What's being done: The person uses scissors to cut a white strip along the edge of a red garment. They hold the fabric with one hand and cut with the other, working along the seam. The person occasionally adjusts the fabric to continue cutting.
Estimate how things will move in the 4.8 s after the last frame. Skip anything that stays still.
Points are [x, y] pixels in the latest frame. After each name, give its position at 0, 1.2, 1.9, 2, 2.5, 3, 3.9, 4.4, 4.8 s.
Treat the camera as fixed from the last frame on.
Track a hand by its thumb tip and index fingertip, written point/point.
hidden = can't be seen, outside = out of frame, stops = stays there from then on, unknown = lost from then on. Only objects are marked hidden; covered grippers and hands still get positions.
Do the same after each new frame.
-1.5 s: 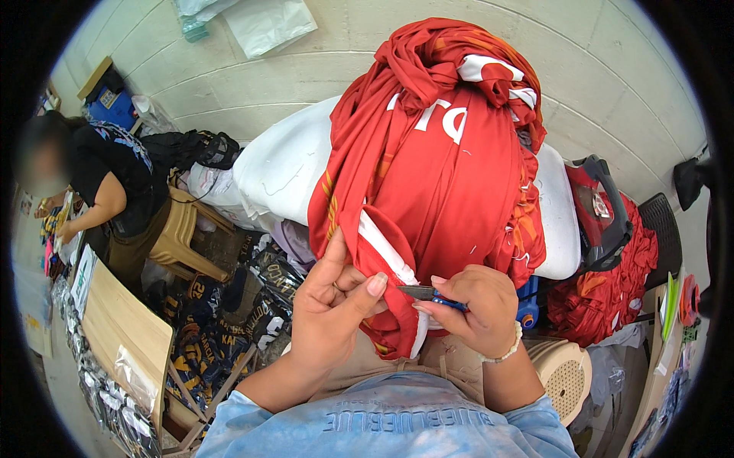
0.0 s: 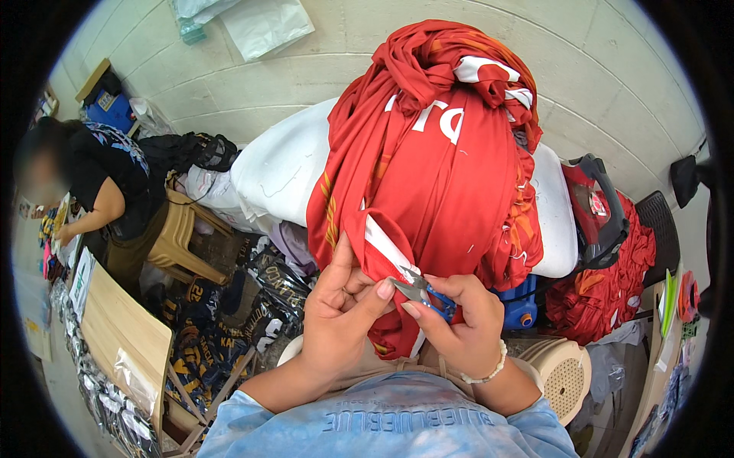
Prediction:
red jersey with white trim: [356, 218] [361, 215] [351, 215] [351, 243] [350, 218] [352, 220] [360, 216] stops
blue-handled thread snips: [427, 295] [421, 308] [417, 340] [464, 302] [469, 288] [456, 303] [437, 298] stops
right hand: [407, 308]/[434, 285] [388, 322]/[408, 305] [415, 337]/[401, 325] [433, 305]/[437, 295] [436, 285]/[432, 276] [425, 305]/[429, 300] [426, 315]/[440, 285] [422, 311]/[444, 286] [420, 309]/[441, 283]

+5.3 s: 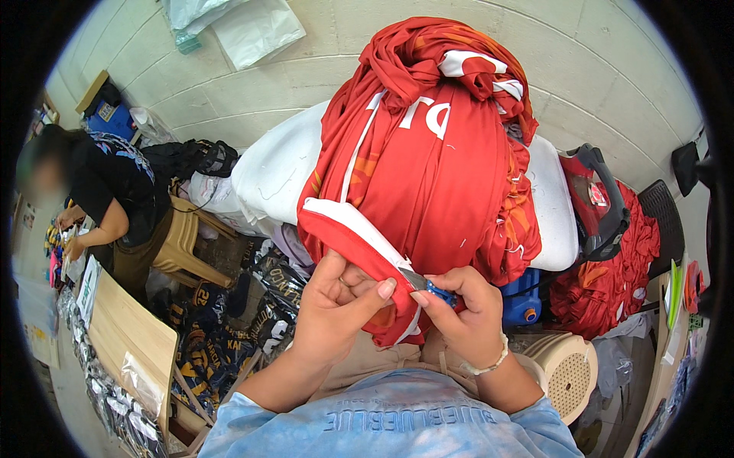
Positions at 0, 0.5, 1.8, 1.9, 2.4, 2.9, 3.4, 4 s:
left hand: [388, 285]/[376, 239] [369, 263]/[355, 218] [381, 282]/[363, 229] [380, 280]/[366, 235] [367, 262]/[344, 212] [368, 268]/[345, 212] [379, 280]/[357, 221] [378, 282]/[360, 225]
right hand: [415, 299]/[435, 284] [422, 301]/[431, 288] [405, 306]/[424, 283] [406, 302]/[426, 282] [411, 306]/[420, 294] [409, 310]/[429, 285] stops

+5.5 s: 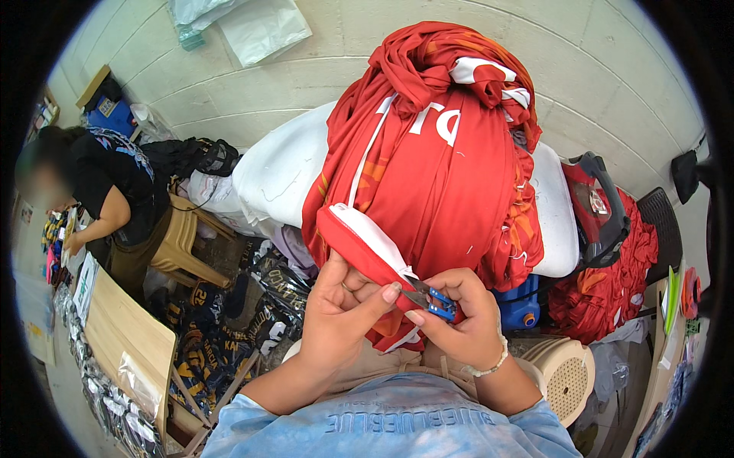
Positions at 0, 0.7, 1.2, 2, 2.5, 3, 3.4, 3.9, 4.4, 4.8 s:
blue-handled thread snips: [429, 299] [437, 306] [433, 304] [425, 299] [428, 302] [428, 299] [429, 299] [428, 294] [412, 342] [400, 375]
left hand: [395, 292]/[367, 229] [381, 273]/[362, 220] [376, 274]/[358, 222] [385, 286]/[358, 229] [385, 287]/[360, 229] [387, 288]/[360, 230] [389, 290]/[361, 233] [387, 288]/[364, 235] [341, 245]/[313, 197] [357, 287]/[347, 261]
right hand: [411, 315]/[430, 290] [426, 322]/[442, 301] [417, 322]/[436, 299] [410, 315]/[429, 294] [413, 318]/[432, 297] [414, 318]/[433, 298] [416, 312]/[435, 297] [415, 316]/[431, 297] [408, 347]/[408, 332] [391, 376]/[391, 367]

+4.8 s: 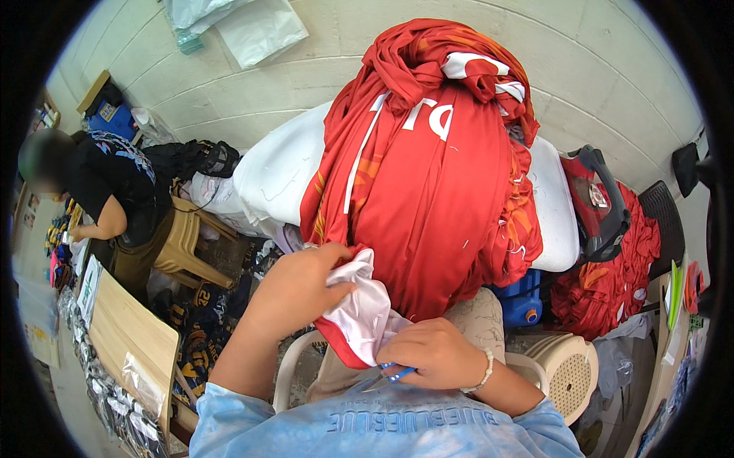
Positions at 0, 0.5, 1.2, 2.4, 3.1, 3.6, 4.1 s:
red jersey with white trim: [346, 220] [329, 232] [341, 234] [341, 229] stops
blue-handled thread snips: [397, 371] [446, 310] [435, 322] [406, 307] stops
left hand: [354, 283]/[344, 257] [239, 237]/[260, 214] [314, 280]/[333, 251] [360, 292]/[336, 241] [364, 297]/[336, 241] [364, 291]/[337, 241] [353, 283]/[329, 233]
right hand: [389, 371]/[388, 362] [417, 321]/[427, 314] [411, 330]/[422, 323] [393, 323]/[410, 300] [392, 320]/[405, 301] [392, 319]/[402, 311] [396, 319]/[414, 300]

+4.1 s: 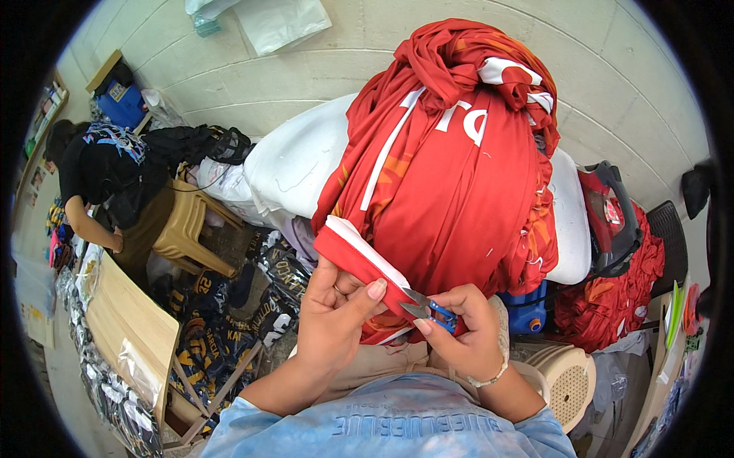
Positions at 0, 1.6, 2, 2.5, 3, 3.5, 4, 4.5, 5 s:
left hand: [376, 286]/[353, 232] [370, 283]/[348, 235] [379, 284]/[359, 234] [389, 294]/[368, 238] [389, 295]/[374, 246] [393, 295]/[375, 245] [378, 285]/[363, 239] [384, 293]/[368, 242] [387, 296]/[374, 252]

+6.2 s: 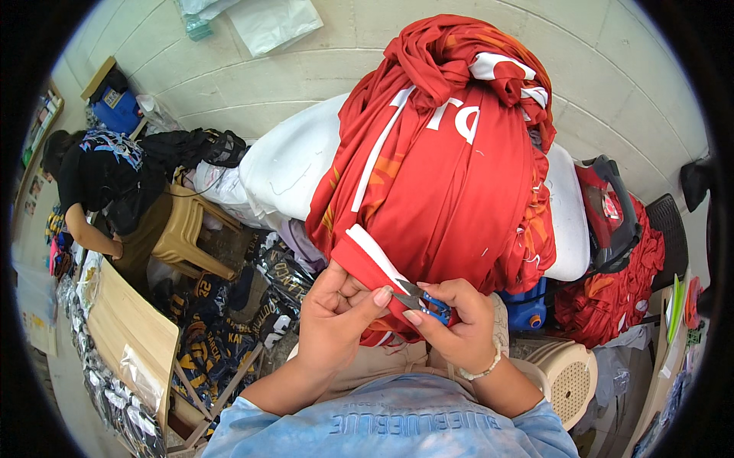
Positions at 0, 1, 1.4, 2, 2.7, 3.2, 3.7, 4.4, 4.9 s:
blue-handled thread snips: [423, 301] [434, 313] [422, 304] [416, 303] [419, 302] [426, 307] [411, 303] [419, 309] [418, 302]
left hand: [385, 293]/[372, 243] [360, 278]/[335, 230] [365, 285]/[344, 235] [372, 293]/[354, 242] [379, 300]/[360, 256] [357, 280]/[346, 242] [371, 289]/[360, 247] stops
right hand: [408, 318]/[427, 295] [413, 320]/[423, 311] [410, 320]/[424, 299] [402, 319]/[417, 297] [405, 311]/[426, 298] [405, 320]/[417, 305] [399, 320]/[418, 297] [405, 319]/[417, 308] [402, 319]/[420, 297]

